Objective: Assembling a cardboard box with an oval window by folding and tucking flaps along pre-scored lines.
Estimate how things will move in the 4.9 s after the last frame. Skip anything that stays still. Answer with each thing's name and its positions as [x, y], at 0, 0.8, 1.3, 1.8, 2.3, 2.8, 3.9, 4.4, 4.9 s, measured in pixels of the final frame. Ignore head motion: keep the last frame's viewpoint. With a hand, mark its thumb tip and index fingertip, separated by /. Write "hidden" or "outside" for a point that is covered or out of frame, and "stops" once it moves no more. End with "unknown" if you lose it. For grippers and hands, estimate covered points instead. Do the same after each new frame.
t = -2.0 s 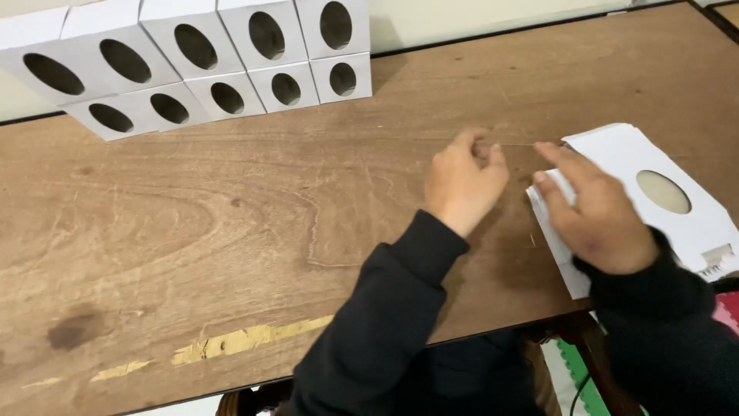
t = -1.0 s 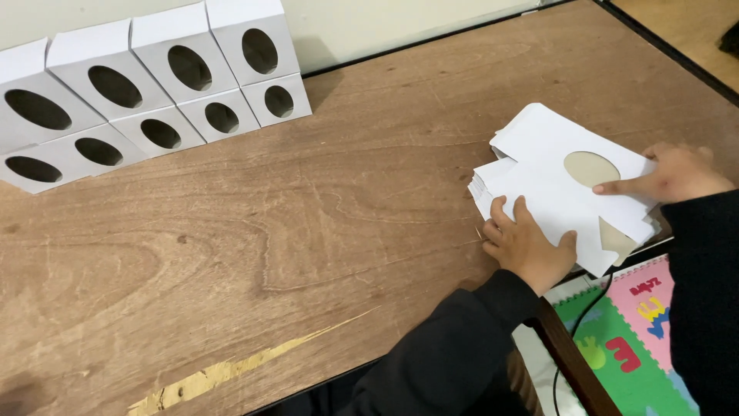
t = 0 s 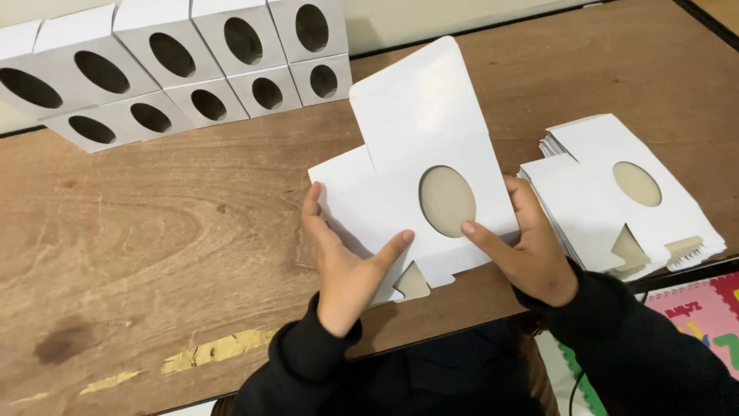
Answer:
white cardboard box blank with oval window: [418, 196] [373, 239] [409, 278] [392, 322] [394, 342] [394, 364] [395, 350] [391, 362] [394, 358]
left hand: [406, 235]/[317, 185] [377, 280]/[273, 224] [411, 326]/[315, 228] [354, 286]/[345, 265] [378, 316]/[371, 304] [364, 315]/[385, 308] [404, 332]/[403, 311] [404, 327]/[404, 331] [415, 328]/[409, 336]
right hand: [468, 224]/[482, 178] [428, 284]/[427, 233] [464, 269]/[445, 247] [432, 309]/[423, 313] [463, 281]/[448, 254] [455, 303]/[443, 306] [450, 315]/[433, 309] [426, 332]/[417, 332] [430, 331]/[426, 336]

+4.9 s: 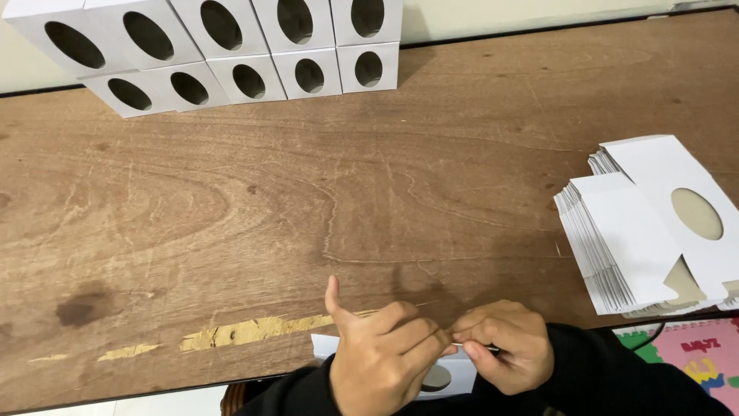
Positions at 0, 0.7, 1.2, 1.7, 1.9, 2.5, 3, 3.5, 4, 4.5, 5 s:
white cardboard box blank with oval window: [432, 367] [429, 369] [433, 358] [434, 360] [431, 360] [425, 351] [407, 263] [400, 269] [403, 269] stops
left hand: [452, 337]/[442, 344] [450, 345]/[442, 345] [446, 338]/[436, 336] [450, 341]/[442, 342] [444, 335]/[437, 336] [437, 323]/[427, 325] [417, 201]/[411, 204] [418, 223]/[420, 221] [420, 235]/[422, 231] [412, 235]/[414, 232] [420, 243]/[424, 240]
right hand: [466, 341]/[458, 345] [468, 372]/[458, 352] [460, 337]/[464, 335] [454, 346]/[453, 338] [452, 339]/[453, 333] [447, 331]/[448, 322] [434, 189]/[435, 201] [427, 221]/[423, 217] [435, 230]/[430, 232] [437, 231]/[432, 228] [434, 241]/[434, 237]

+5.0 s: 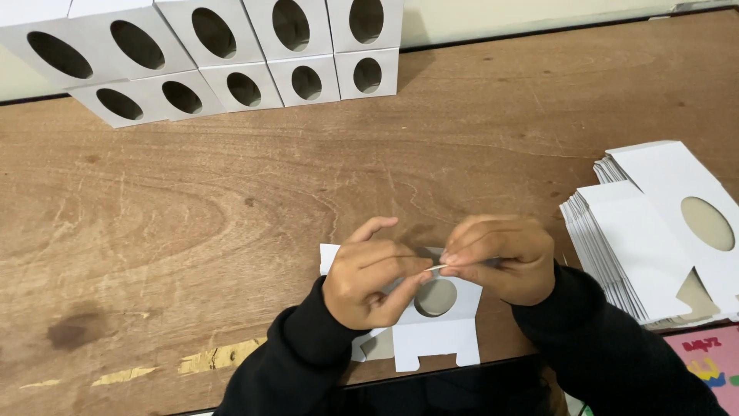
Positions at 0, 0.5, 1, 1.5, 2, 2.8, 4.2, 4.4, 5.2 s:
left hand: [430, 273]/[434, 268] [426, 276]/[429, 266] [430, 274]/[429, 268] [438, 278]/[428, 260] [432, 261]/[435, 259] [430, 270]/[435, 264] [428, 266]/[426, 258] [425, 264]/[420, 259] [431, 269]/[426, 265]
right hand: [444, 271]/[445, 266] [465, 274]/[448, 254] [465, 267]/[449, 266] [458, 268]/[446, 257] [446, 261]/[441, 261] [443, 258]/[439, 261] [458, 264]/[456, 260] [458, 265]/[454, 258] [447, 268]/[449, 263]

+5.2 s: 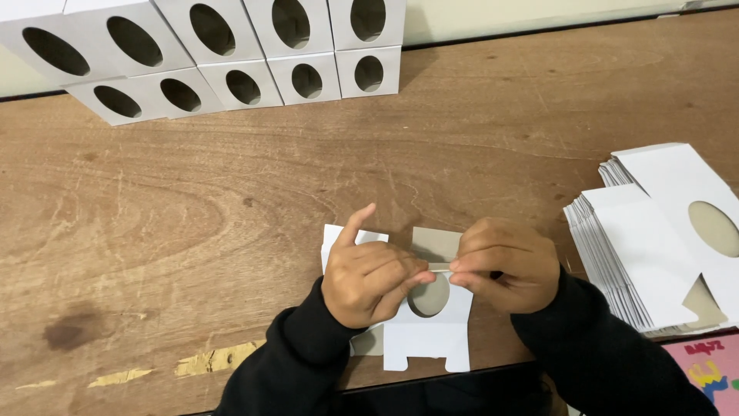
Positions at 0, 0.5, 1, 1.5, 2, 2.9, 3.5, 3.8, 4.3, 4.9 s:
white cardboard box blank with oval window: [409, 292] [408, 293] [408, 293] [406, 288] [399, 214] [401, 195] [409, 186] stops
left hand: [432, 276]/[426, 271] [428, 281]/[427, 272] [421, 274]/[422, 271] [418, 242]/[414, 244] [404, 152]/[401, 144] [405, 146]/[395, 150] [412, 145]/[404, 150] [412, 146]/[401, 150] [409, 144]/[398, 149] [401, 135]/[404, 128]
right hand: [448, 275]/[450, 270] [442, 275]/[445, 272] [442, 271]/[442, 268] [438, 239]/[436, 234] [417, 139]/[414, 138] [412, 143]/[409, 143] [425, 139]/[419, 135] [433, 133]/[428, 133] [444, 128]/[435, 131] [461, 115]/[449, 117]

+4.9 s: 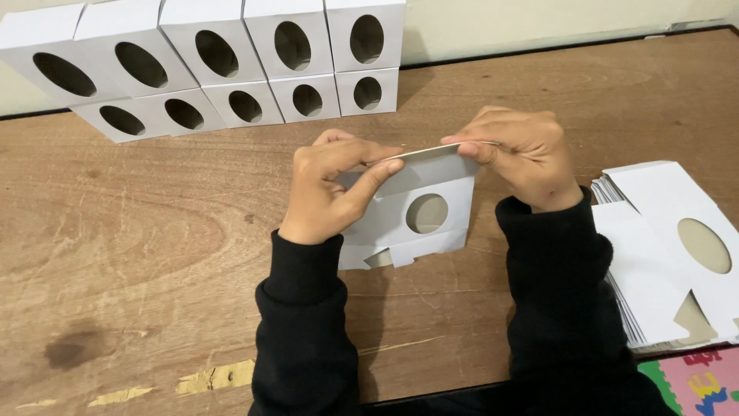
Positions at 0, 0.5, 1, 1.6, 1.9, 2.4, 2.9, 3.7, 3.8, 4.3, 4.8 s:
white cardboard box blank with oval window: [406, 207] [402, 212] [404, 210] [405, 210] [407, 212] [404, 212] [403, 196] [403, 182] [405, 185] [407, 184] [400, 168]
left hand: [401, 163]/[404, 156] [403, 160]/[409, 153] [413, 160]/[419, 156] [413, 154]/[418, 149] [412, 157]/[418, 139] [400, 145]/[406, 132] [376, 136]/[378, 122] [427, 207]/[419, 173] [425, 211]/[418, 157] [422, 209]/[431, 150] [418, 199]/[409, 116]
right hand: [458, 143]/[447, 145] [444, 165]/[446, 148] [438, 152]/[434, 151] [438, 144]/[440, 145] [442, 140]/[442, 142] [442, 153]/[444, 111] [442, 176]/[434, 159] [452, 154]/[442, 148] [455, 157]/[444, 149] [449, 182]/[432, 166] [453, 152]/[467, 172]

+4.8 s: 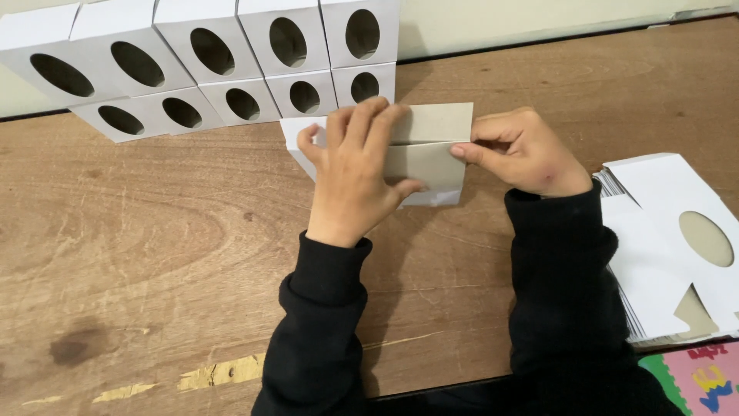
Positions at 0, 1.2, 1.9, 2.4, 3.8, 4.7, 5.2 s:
left hand: [414, 194]/[403, 110] [416, 146]/[413, 153] [412, 148]/[392, 165] [394, 137]/[381, 149] [390, 152]/[380, 164] [400, 160]/[390, 166] [401, 154]/[375, 174]
right hand: [448, 146]/[463, 166] [435, 156]/[434, 156] [443, 155]/[428, 144] [443, 149]/[448, 156] [407, 165]/[418, 162] [417, 164]/[424, 158] [413, 168]/[418, 150]

